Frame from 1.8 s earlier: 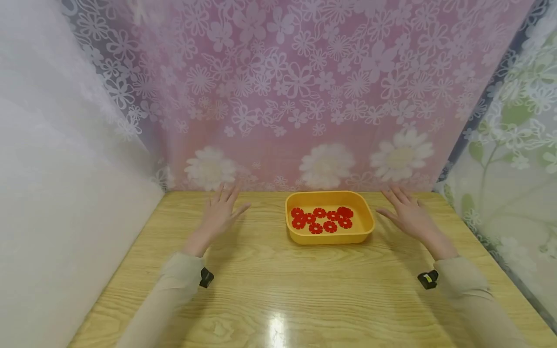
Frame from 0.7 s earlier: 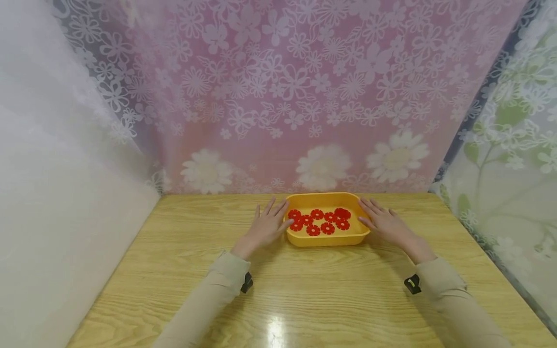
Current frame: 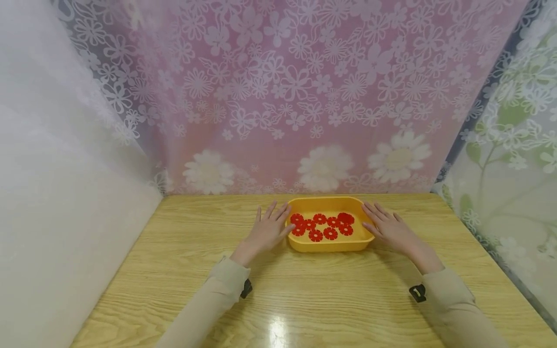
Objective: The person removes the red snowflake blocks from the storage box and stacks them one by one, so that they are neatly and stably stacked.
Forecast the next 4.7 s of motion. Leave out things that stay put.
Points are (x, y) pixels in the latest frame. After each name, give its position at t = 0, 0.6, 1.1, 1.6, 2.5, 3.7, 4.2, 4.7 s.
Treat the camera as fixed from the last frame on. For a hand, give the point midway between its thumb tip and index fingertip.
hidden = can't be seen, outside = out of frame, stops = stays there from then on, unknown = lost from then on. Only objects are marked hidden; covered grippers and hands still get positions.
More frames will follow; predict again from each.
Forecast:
yellow plastic storage box: (330, 224) (331, 231) (333, 238) (333, 243) (334, 250) stops
red snowflake block: (316, 236) (316, 236) (316, 236) (316, 236) (316, 236) (316, 236) (323, 258) (322, 258)
right hand: (368, 216) (370, 224) (373, 231) (375, 236) (374, 237) unknown

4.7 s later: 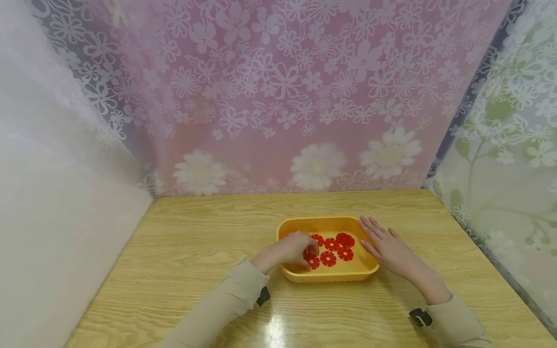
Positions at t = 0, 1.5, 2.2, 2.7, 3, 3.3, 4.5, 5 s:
red snowflake block: (312, 261) (298, 237) (262, 233) (242, 236) (236, 241) (233, 244) stops
left hand: (320, 262) (306, 238) (272, 234) (252, 236) (245, 240) (241, 244) (242, 225) (259, 219)

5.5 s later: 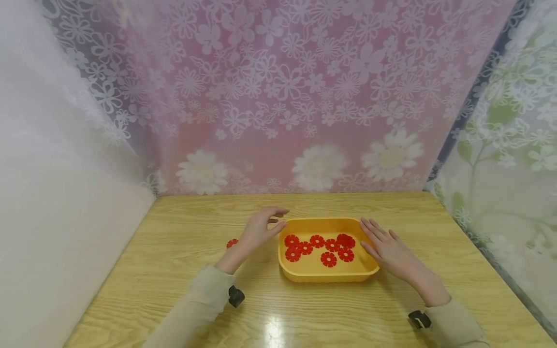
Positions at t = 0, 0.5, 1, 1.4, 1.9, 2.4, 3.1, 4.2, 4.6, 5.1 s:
red snowflake block: (328, 259) (328, 259) (328, 259) (329, 260) (329, 260) (329, 260) (316, 243) (257, 228) (242, 234) (235, 243)
left hand: (294, 217) (327, 229) (339, 246) (339, 258) (338, 261) (337, 262) (325, 245) (267, 229) (251, 234) (244, 244)

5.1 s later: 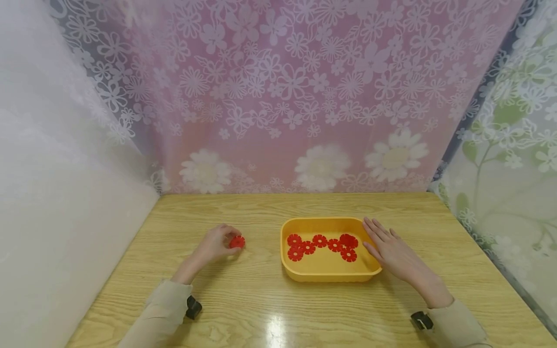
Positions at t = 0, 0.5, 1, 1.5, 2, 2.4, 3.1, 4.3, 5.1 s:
left hand: (247, 242) (245, 243) (245, 243) (245, 236) (256, 221) (274, 217) (313, 225) (317, 249) (325, 244)

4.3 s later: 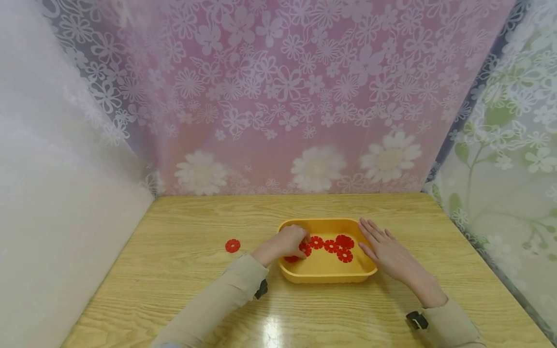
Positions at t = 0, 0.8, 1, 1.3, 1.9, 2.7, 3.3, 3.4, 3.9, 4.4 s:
red snowflake block: (305, 249) (312, 243) (311, 242) (307, 238) (286, 233) (242, 230) (231, 236) (231, 238) (232, 244) (233, 244)
left hand: (313, 250) (322, 245) (321, 243) (318, 241) (295, 234) (253, 231) (241, 237) (241, 240) (242, 245) (242, 245)

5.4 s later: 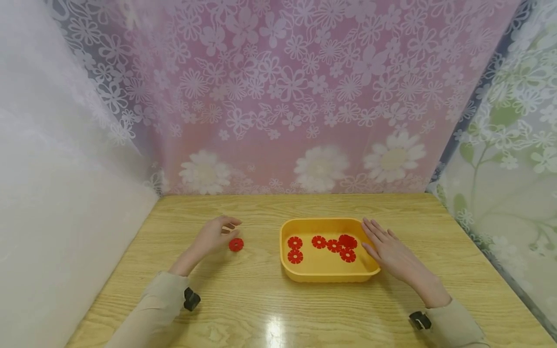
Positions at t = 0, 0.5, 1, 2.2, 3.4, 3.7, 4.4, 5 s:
red snowflake block: (295, 257) (295, 257) (295, 257) (298, 257) (308, 257) (309, 255) (307, 235) (287, 229)
left hand: (247, 228) (267, 222) (293, 221) (304, 256) (314, 257) (316, 255) (316, 237) (296, 230)

